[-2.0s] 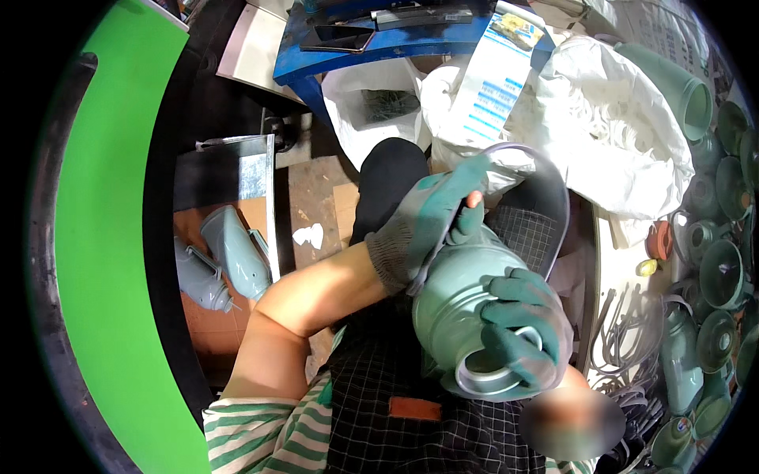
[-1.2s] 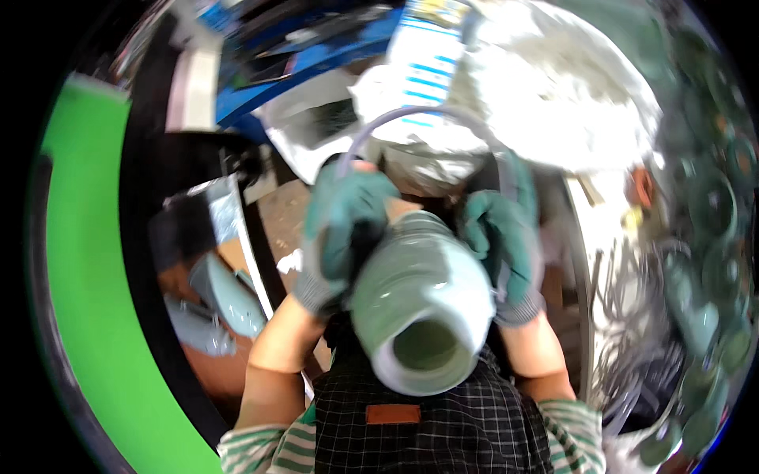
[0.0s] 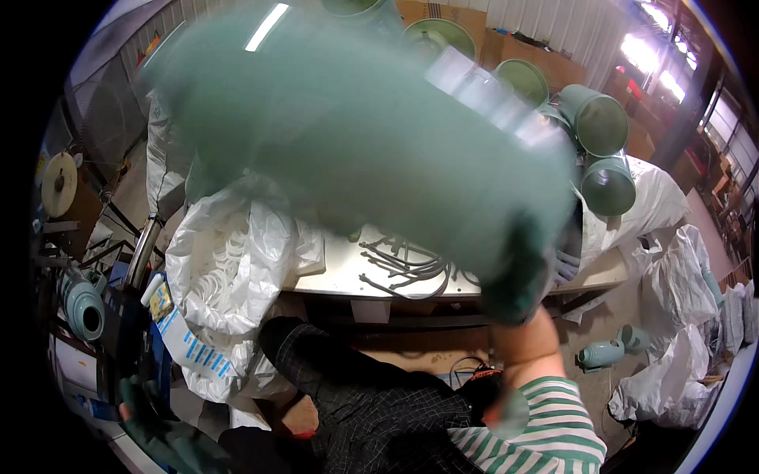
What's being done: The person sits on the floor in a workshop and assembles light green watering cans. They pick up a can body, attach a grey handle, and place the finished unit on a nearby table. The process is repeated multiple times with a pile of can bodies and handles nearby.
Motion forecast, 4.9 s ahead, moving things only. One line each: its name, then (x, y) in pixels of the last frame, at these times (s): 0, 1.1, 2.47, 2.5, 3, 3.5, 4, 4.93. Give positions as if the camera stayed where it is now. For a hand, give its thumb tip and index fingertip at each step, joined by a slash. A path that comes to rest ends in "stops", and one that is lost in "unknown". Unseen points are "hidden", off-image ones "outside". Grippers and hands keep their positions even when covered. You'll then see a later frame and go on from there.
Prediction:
light green can body: (368, 142) hidden (554, 70) stops
light green can body: hidden hidden (278, 411) (279, 409) (293, 450) (299, 445) (226, 455) (269, 434)
left hand: (192, 431)/(139, 396) outside (253, 460)/(233, 455) (251, 460)/(227, 452) (306, 462)/(286, 461) (319, 473)/(300, 470) (254, 465)/(194, 461) (266, 434)/(229, 416)
right hand: (488, 206)/(464, 173) (316, 464)/(287, 459) (273, 428)/(234, 370) (277, 439)/(237, 384) (283, 464)/(247, 443) outside/(252, 458) (238, 462)/(186, 448) (201, 336)/(199, 318)

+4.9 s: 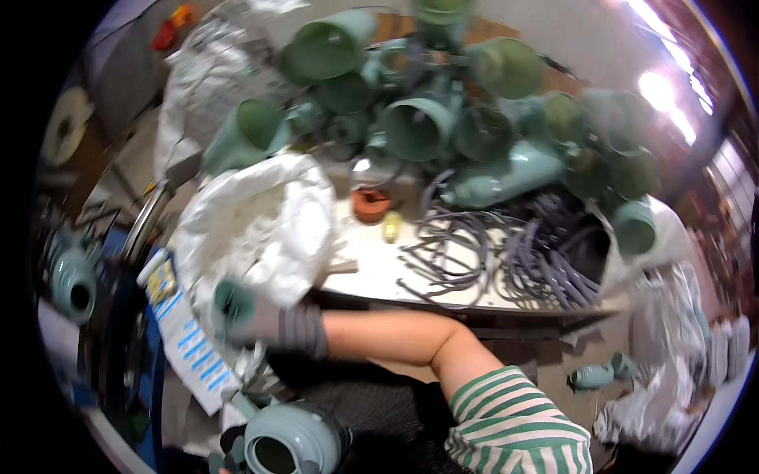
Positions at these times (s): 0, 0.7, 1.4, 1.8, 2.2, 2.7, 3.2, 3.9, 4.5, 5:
light green can body: (291, 441) (289, 437) (288, 433) (300, 432) (313, 439) (313, 439) (325, 422) (311, 427) (274, 358) (119, 290)
light green can body: (71, 280) (71, 280) (71, 280) (71, 280) (71, 280) (71, 280) (71, 280) (71, 280) (71, 280) outside
small blue and white barcode sticker: hidden hidden hidden hidden (202, 317) (203, 325) (226, 374) (275, 445) hidden hidden
left hand: (301, 446)/(258, 426) (282, 447)/(262, 438) (273, 469)/(251, 451) (283, 463)/(271, 449) (198, 366)/(184, 355) (198, 332)/(192, 328) (330, 424)/(321, 417) (276, 455)/(265, 457) (137, 349)/(111, 335) outside
right hand: (226, 330)/(225, 308) (308, 462)/(271, 442) (314, 473)/(296, 472) (318, 469)/(302, 465) (210, 326)/(207, 323) (210, 327)/(205, 319) (401, 381)/(388, 388) (409, 448)/(367, 386) (395, 361)/(367, 340) (202, 252)/(200, 226)

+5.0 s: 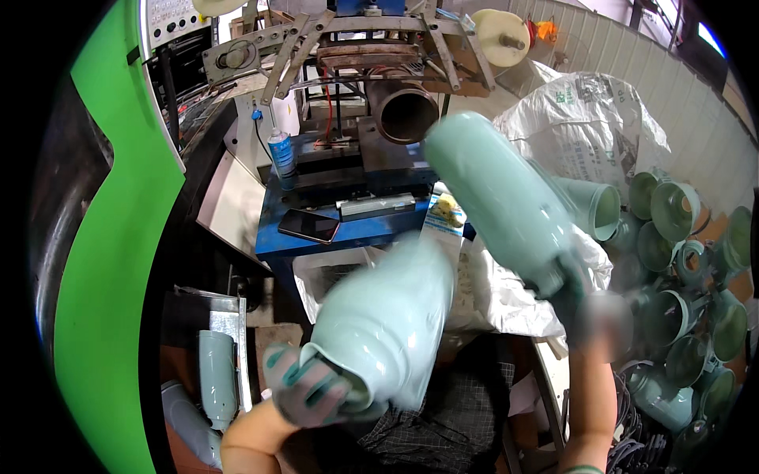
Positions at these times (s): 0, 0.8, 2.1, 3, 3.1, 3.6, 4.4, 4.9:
light green can body: (504, 201) (423, 139) stops
light green can body: (382, 326) (409, 400) (469, 413) (525, 412) (510, 416) (499, 431) (438, 431) (446, 448)
grey curved handle: hidden hidden (577, 369) (440, 210) (509, 294) (517, 335) (467, 323) (457, 401)
left hand: (378, 388)/(354, 369) (366, 433)/(358, 421) (475, 371)/(482, 339) (431, 330)/(442, 331) (443, 333)/(458, 338) (474, 380)/(473, 389) (392, 408)/(397, 370) (445, 432)/(453, 384)
right hand: (559, 256)/(552, 233) (437, 221)/(427, 213) (576, 375)/(591, 371) (487, 453)/(520, 411) (500, 452)/(536, 415) (483, 468)/(507, 437) (487, 375)/(481, 336) (478, 437)/(496, 375)

